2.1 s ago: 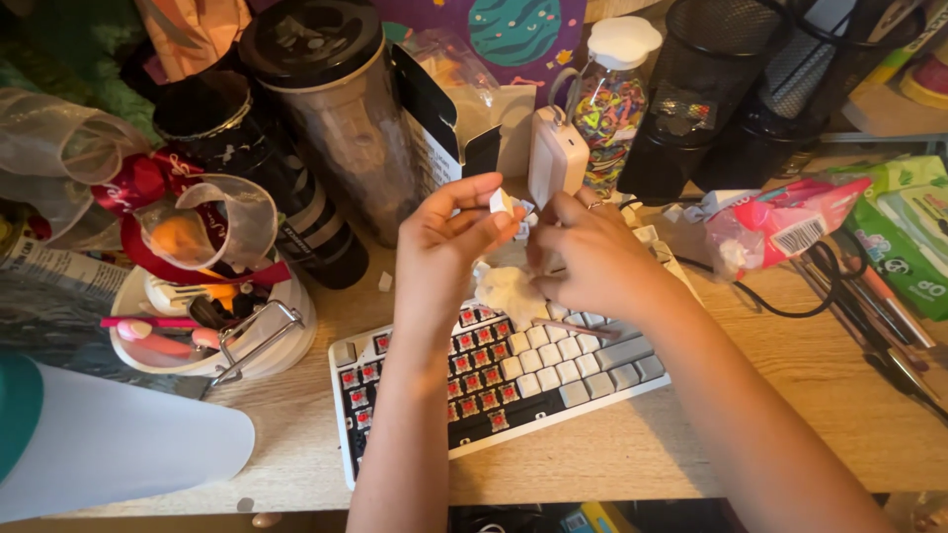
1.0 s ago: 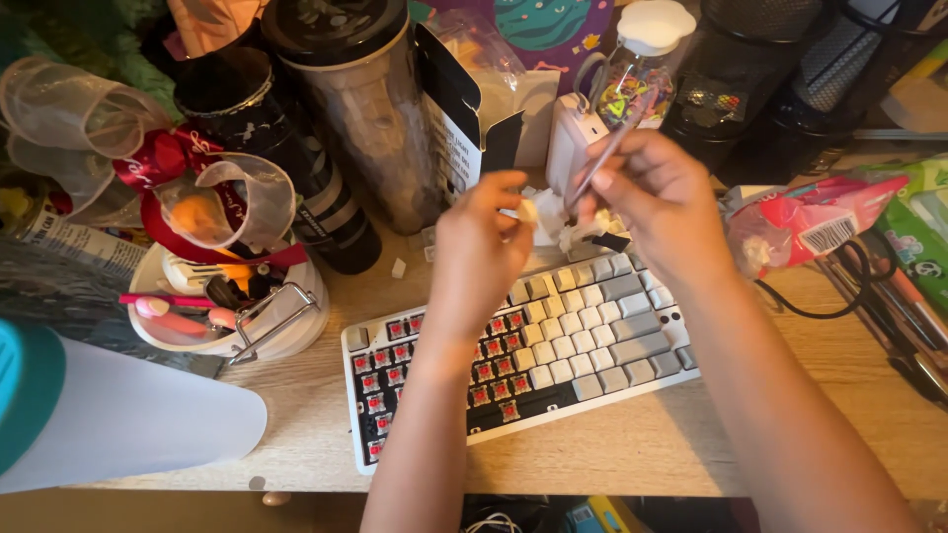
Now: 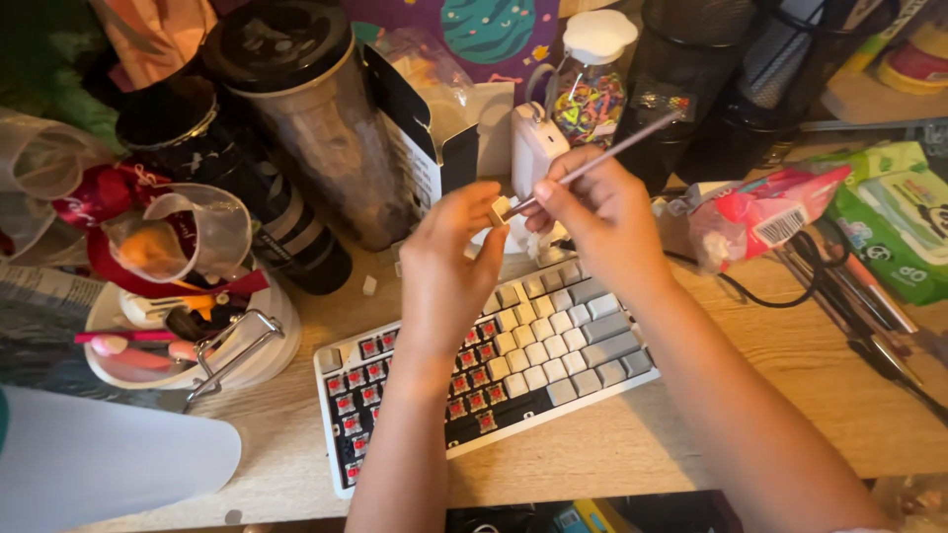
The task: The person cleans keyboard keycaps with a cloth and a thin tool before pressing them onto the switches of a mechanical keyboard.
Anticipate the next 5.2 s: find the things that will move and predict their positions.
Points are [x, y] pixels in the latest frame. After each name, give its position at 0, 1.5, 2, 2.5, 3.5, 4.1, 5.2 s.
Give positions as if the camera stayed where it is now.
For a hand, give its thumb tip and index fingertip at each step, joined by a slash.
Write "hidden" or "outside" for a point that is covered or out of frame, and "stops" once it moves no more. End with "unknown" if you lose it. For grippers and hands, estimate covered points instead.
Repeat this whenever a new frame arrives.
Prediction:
thin pink brush: [592, 163] [581, 168] [576, 167] [593, 156] [590, 161] [586, 158] [537, 213]
left hand: [502, 226]/[489, 185] [494, 227]/[483, 176] [494, 228]/[482, 182] [493, 230]/[494, 182] [502, 225]/[488, 183] [501, 225]/[491, 201] [468, 256]/[475, 252]
right hand: [540, 186]/[549, 181] [526, 203]/[529, 193] [528, 199]/[533, 191] [547, 185]/[550, 177] [537, 195]/[543, 184] [536, 187]/[543, 178] [535, 223]/[528, 214]

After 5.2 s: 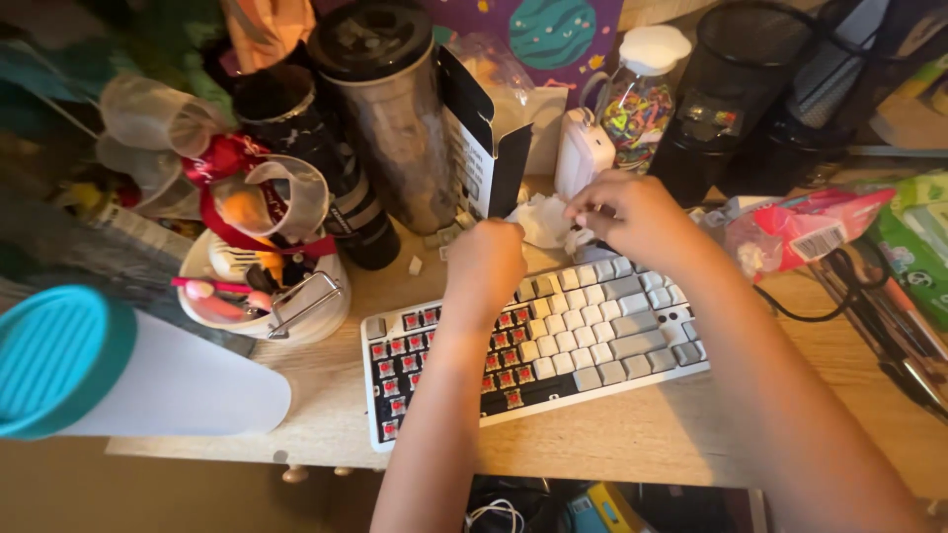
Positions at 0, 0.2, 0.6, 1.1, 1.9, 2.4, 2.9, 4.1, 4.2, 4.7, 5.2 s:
black keycap puller: [592, 246] [600, 246] [613, 246] [599, 258] [540, 293] [539, 298] [536, 303] [603, 232] [602, 248] [560, 220] [514, 258]
left hand: [510, 249]/[516, 246] [520, 251]/[516, 251] [535, 261]/[538, 257] [575, 270]/[567, 262] [531, 340]/[519, 324] [530, 333]/[514, 325] [525, 327]/[513, 324] [542, 289]/[535, 281] [546, 288]/[541, 280] [554, 279]/[539, 254] [503, 261]/[495, 261]
right hand: [578, 221]/[571, 212] [594, 241]/[590, 225] [635, 265]/[646, 247] [618, 267]/[624, 256] [542, 316]/[554, 314] [540, 315]/[543, 309] [542, 314]/[537, 308] [608, 257]/[610, 230] [614, 271]/[621, 233] [559, 260]/[566, 234] [528, 273]/[522, 253]

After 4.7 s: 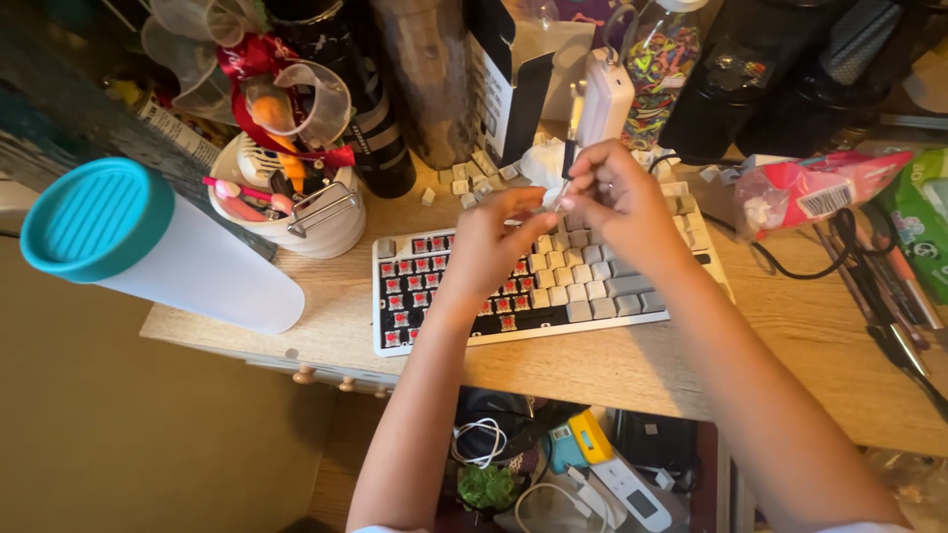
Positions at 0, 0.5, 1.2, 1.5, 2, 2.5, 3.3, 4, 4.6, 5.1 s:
black keycap puller: [570, 155] [519, 191] [548, 169] [545, 159] [554, 183] [545, 266] [551, 270] [552, 259] [590, 234] [607, 238]
white keycap: hidden hidden hidden hidden hidden hidden hidden hidden [556, 278] [581, 250]
left hand: [557, 215]/[546, 192] [509, 196]/[502, 196] [530, 195]/[516, 201] [530, 191]/[517, 200] [534, 226]/[532, 208] [530, 296]/[524, 277] [532, 297]/[526, 282] [539, 277]/[530, 274] [566, 294]/[556, 259] [584, 259]/[586, 238]
right hand: [565, 200]/[575, 174] [533, 211]/[529, 190] [545, 212]/[546, 203] [552, 217]/[542, 187] [551, 224]/[553, 222] [553, 289]/[559, 274] [555, 289]/[555, 280] [555, 276]/[553, 270] [579, 251]/[573, 239] [624, 252]/[624, 232]

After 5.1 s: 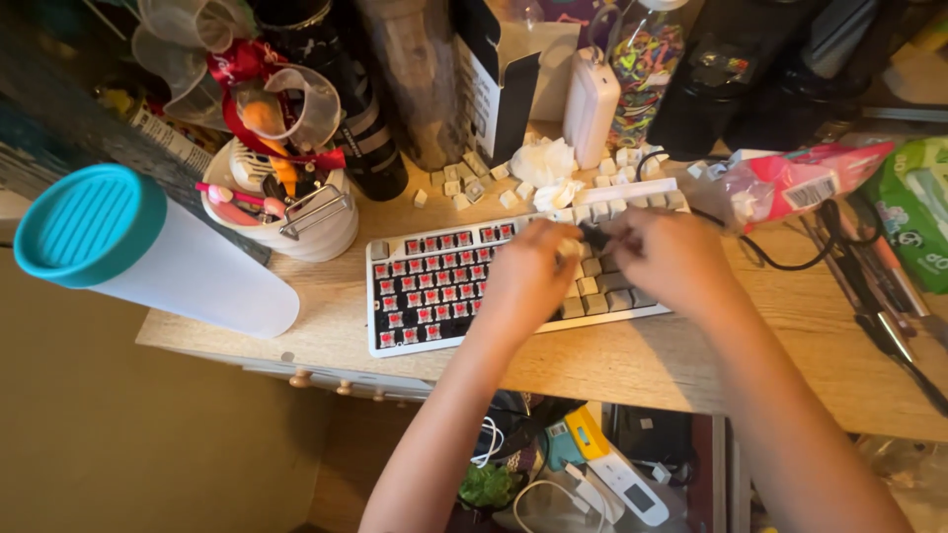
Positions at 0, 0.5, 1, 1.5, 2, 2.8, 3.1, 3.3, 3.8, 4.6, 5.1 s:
white mechanical keyboard: [538, 272] [538, 272] [538, 272] [538, 272] [538, 272] [538, 272] [538, 272] [538, 272] [538, 272] [538, 272] [548, 299]
crumpled white cloth: [545, 169] [545, 169] [535, 155] [522, 188] hidden hidden hidden hidden [514, 213] [569, 193] [569, 193]
thin pink brush: hidden hidden hidden hidden hidden hidden hidden hidden [521, 180] [489, 181] [525, 222]
black keycap puller: [594, 235] [609, 208] stops
white keycap: [570, 249] [523, 192] [519, 164] [456, 140] [469, 162] [483, 177] [481, 179] [484, 185] [493, 199] hidden hidden
left hand: [574, 258]/[575, 237] [529, 203]/[523, 175] [516, 172]/[516, 163] [451, 148]/[448, 142] [474, 167]/[464, 157] [486, 183]/[476, 172] [484, 182]/[476, 172] [486, 188]/[479, 179] [497, 205]/[489, 193] [501, 206]/[491, 194] [511, 246]/[502, 230]
right hand: [613, 249]/[612, 230] [566, 203]/[546, 190] [556, 176]/[546, 159] [544, 182]/[530, 167] [507, 243]/[494, 226] [507, 212]/[511, 210] [507, 225]/[515, 214] [519, 235]/[523, 216] [515, 251]/[525, 217] [528, 232]/[510, 203] [533, 274]/[525, 241]

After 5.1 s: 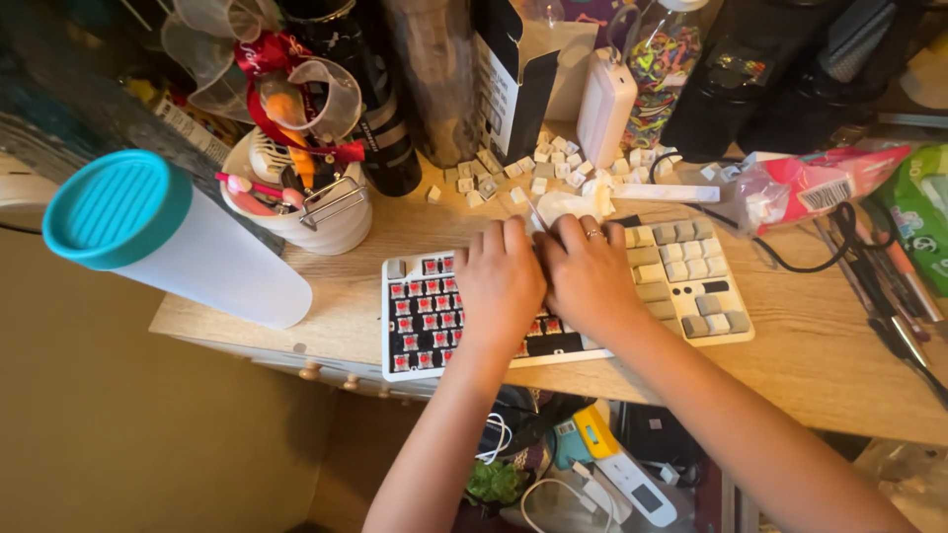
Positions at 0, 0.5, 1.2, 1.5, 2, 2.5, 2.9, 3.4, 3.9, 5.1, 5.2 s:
white mechanical keyboard: [561, 296] [553, 258] [568, 280] [551, 277] stops
crumpled white cloth: [570, 206] [570, 206] [570, 206] [570, 206] [570, 206] [570, 206] [606, 187] [599, 187] [592, 177] [518, 192] [518, 192]
thin pink brush: [539, 219] [599, 196] [683, 165] [720, 166] [678, 171] hidden hidden hidden hidden [675, 147] [666, 160]
left hand: [525, 243]/[517, 227] [513, 214]/[503, 200] [588, 222]/[585, 198] [606, 222]/[603, 198] [604, 216]/[595, 191] [619, 214]/[616, 185] [585, 194]/[577, 183] [571, 197]/[562, 186] [572, 168]/[572, 147] [577, 205]/[578, 178] [579, 206]/[575, 180]
right hand: [545, 272]/[539, 239] [538, 231]/[536, 205] [649, 209]/[667, 183] [671, 211]/[702, 182] [667, 204]/[670, 180] [636, 206]/[632, 187] [640, 211]/[637, 192] [644, 212]/[632, 190] [633, 196]/[623, 184] [678, 141]/[667, 152] [636, 164]/[637, 163]

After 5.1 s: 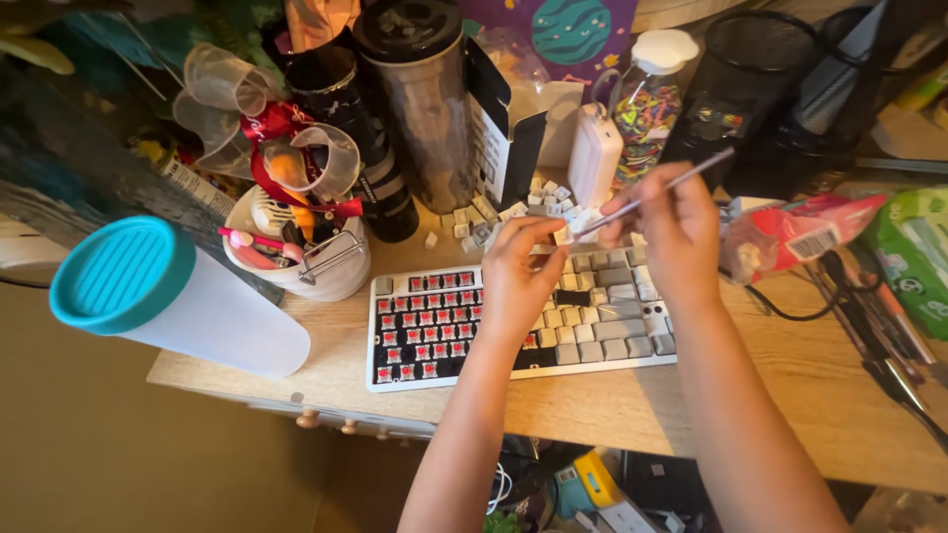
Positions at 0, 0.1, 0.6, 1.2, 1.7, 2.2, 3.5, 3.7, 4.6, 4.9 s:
thin pink brush: [652, 194] [643, 206] [640, 203] [600, 208] [613, 196] [596, 218] [631, 201] [629, 203] [632, 221] [635, 218]
left hand: [563, 248]/[562, 222] [565, 248]/[560, 224] [564, 251]/[554, 229] stops
right hand: [653, 188]/[644, 198] [615, 210]/[616, 209] [605, 206]/[608, 201] [572, 234]/[575, 227] [575, 228]/[581, 220] [574, 236]/[577, 231] stops

